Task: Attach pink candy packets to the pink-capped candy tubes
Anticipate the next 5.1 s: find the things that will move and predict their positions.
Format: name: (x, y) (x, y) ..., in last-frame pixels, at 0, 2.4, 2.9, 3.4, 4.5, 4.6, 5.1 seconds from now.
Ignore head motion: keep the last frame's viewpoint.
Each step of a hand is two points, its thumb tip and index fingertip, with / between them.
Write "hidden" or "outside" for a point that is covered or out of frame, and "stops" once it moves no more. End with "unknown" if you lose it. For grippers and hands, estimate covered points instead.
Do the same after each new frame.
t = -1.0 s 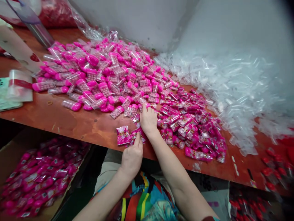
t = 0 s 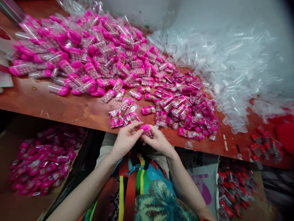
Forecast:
pink-capped candy tube: (147, 130) (142, 138) (142, 137) (143, 137) (140, 165) (142, 162) (146, 158)
pink printed candy packet: hidden hidden hidden hidden (123, 161) (124, 161) (130, 157)
right hand: (143, 135)/(142, 130) (139, 134)/(140, 132) (140, 134)/(140, 134) (140, 134)/(140, 134) (129, 168)/(130, 156) (129, 167)/(130, 154) (134, 161)/(134, 156)

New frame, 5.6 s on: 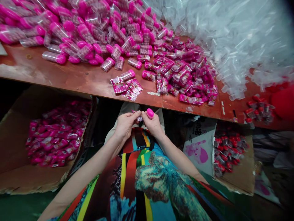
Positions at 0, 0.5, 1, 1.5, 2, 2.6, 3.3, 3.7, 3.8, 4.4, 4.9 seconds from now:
pink-capped candy tube: (150, 114) (155, 109) (150, 111) (150, 114) (148, 115) (148, 117) (148, 111) (144, 107) (145, 106) (144, 104) hidden
pink printed candy packet: (139, 117) (137, 106) (138, 103) (139, 105) (142, 106) (139, 107) (144, 105) (142, 103) (143, 103) (143, 102) hidden
left hand: (142, 111)/(140, 117) (138, 104)/(137, 108) (139, 101)/(138, 107) (140, 103)/(139, 109) (143, 104)/(144, 109) (145, 110)/(147, 112) (149, 110)/(150, 113) (148, 109)/(148, 109) (147, 107)/(149, 109) (146, 103)/(146, 113) (140, 92)/(143, 94)
right hand: (141, 112)/(144, 119) (149, 109)/(147, 109) (149, 110)/(149, 112) (152, 110)/(149, 114) (149, 113)/(147, 109) (147, 116)/(146, 107) (148, 115)/(148, 106) (145, 116)/(147, 106) (145, 115)/(146, 105) (144, 109)/(143, 101) (157, 77)/(160, 69)

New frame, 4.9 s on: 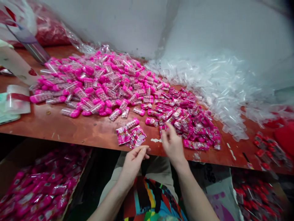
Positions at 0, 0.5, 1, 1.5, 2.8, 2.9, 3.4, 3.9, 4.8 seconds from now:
pink-capped candy tube: (139, 111) (144, 108) (170, 148) (166, 138) (159, 150) (159, 150) (157, 153) (156, 155) (154, 154)
pink printed candy packet: hidden (139, 134) (142, 134) (152, 137) (150, 143) (150, 144) (151, 146) (149, 147) (148, 145)
left hand: (147, 147)/(151, 148) (141, 139)/(143, 136) (145, 141)/(148, 138) (153, 145)/(151, 143) (147, 138)/(145, 142) (147, 139)/(145, 143) (150, 142)/(149, 147) (157, 148)/(156, 152) (155, 148)/(155, 151)
right hand: (163, 130)/(165, 122) (145, 113)/(144, 108) (168, 141)/(168, 145) (159, 140)/(162, 136) (162, 147)/(160, 147) (162, 147)/(159, 147) (158, 152)/(156, 142) (156, 154)/(155, 142) (153, 160)/(155, 143)

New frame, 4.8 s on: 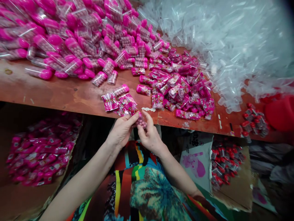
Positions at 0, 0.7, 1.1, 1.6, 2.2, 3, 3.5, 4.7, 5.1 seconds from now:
pink-capped candy tube: (141, 121) (136, 113) hidden hidden hidden hidden hidden hidden hidden
pink-capped candy tube: (121, 91) (121, 91) (121, 91) (129, 86) (157, 111) (157, 117) (153, 121) (144, 131) (143, 131)
pink printed candy packet: hidden hidden hidden (126, 103) (131, 105) (144, 120) (138, 123) stops
left hand: (141, 114)/(141, 118) (139, 117)/(138, 133) (129, 110)/(132, 108) (133, 114)/(135, 107) (136, 115)/(140, 110) (143, 127)/(140, 119) (143, 124)/(138, 132) (136, 121)/(136, 128) (142, 125)/(140, 133)
right hand: (138, 126)/(142, 111) (139, 118)/(134, 114) (144, 86)/(147, 73) (129, 90)/(129, 83) (151, 110)/(154, 109) (147, 119)/(150, 115) (143, 124)/(145, 118) (142, 130)/(141, 121) (140, 133)/(142, 120)

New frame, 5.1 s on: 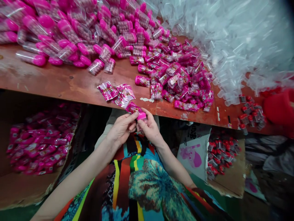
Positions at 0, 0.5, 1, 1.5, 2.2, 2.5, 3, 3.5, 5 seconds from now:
pink-capped candy tube: (141, 120) (143, 120) (149, 118) (145, 120) (140, 123) (141, 121) (137, 116) (149, 98) hidden
pink printed candy packet: (134, 110) (134, 111) (133, 113) (133, 112) (133, 112) (135, 114) (135, 113) (148, 97) hidden
left hand: (140, 113)/(137, 122) (139, 114)/(139, 122) (134, 113)/(130, 121) (134, 112)/(132, 119) (140, 114)/(137, 125) (141, 116)/(140, 123) (142, 118)/(141, 128) (134, 116)/(139, 118) (128, 98)/(127, 94)
right hand: (138, 121)/(140, 109) (140, 120)/(143, 111) (146, 117)/(149, 111) (143, 118)/(143, 110) (139, 120)/(137, 111) (136, 126)/(140, 109) (139, 122)/(139, 110) (153, 103)/(153, 92) (130, 92)/(130, 93)

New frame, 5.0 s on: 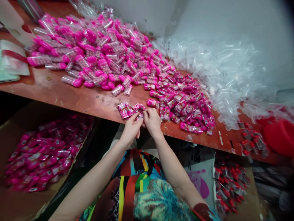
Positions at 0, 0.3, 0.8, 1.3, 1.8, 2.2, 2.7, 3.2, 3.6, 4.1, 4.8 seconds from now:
pink printed candy packet: (140, 112) (143, 113) (150, 115) (147, 117) (133, 105) (112, 101) (116, 100) (141, 109) (149, 110) (151, 113) (152, 115)
pink-capped candy tube: (128, 90) (128, 90) (128, 90) (128, 90) (128, 90) (127, 92) (139, 96) (153, 116) (156, 121) (153, 124) (153, 128)
left hand: (144, 117)/(141, 113) (145, 116)/(142, 112) (150, 117)/(147, 120) (150, 117)/(145, 124) (135, 105)/(134, 114) (114, 102)/(111, 108) (117, 102)/(113, 107) (139, 108)/(136, 111) (148, 112)/(145, 115) (158, 116)/(151, 121) (157, 120)/(156, 127)
right hand: (144, 111)/(143, 112) (148, 111)/(146, 112) (153, 117)/(154, 112) (150, 117)/(148, 117) (137, 105)/(137, 112) (123, 91)/(129, 89) (143, 98)/(139, 94) (158, 119)/(157, 114) (160, 125)/(160, 119) (157, 129)/(158, 122) (159, 130)/(158, 123)

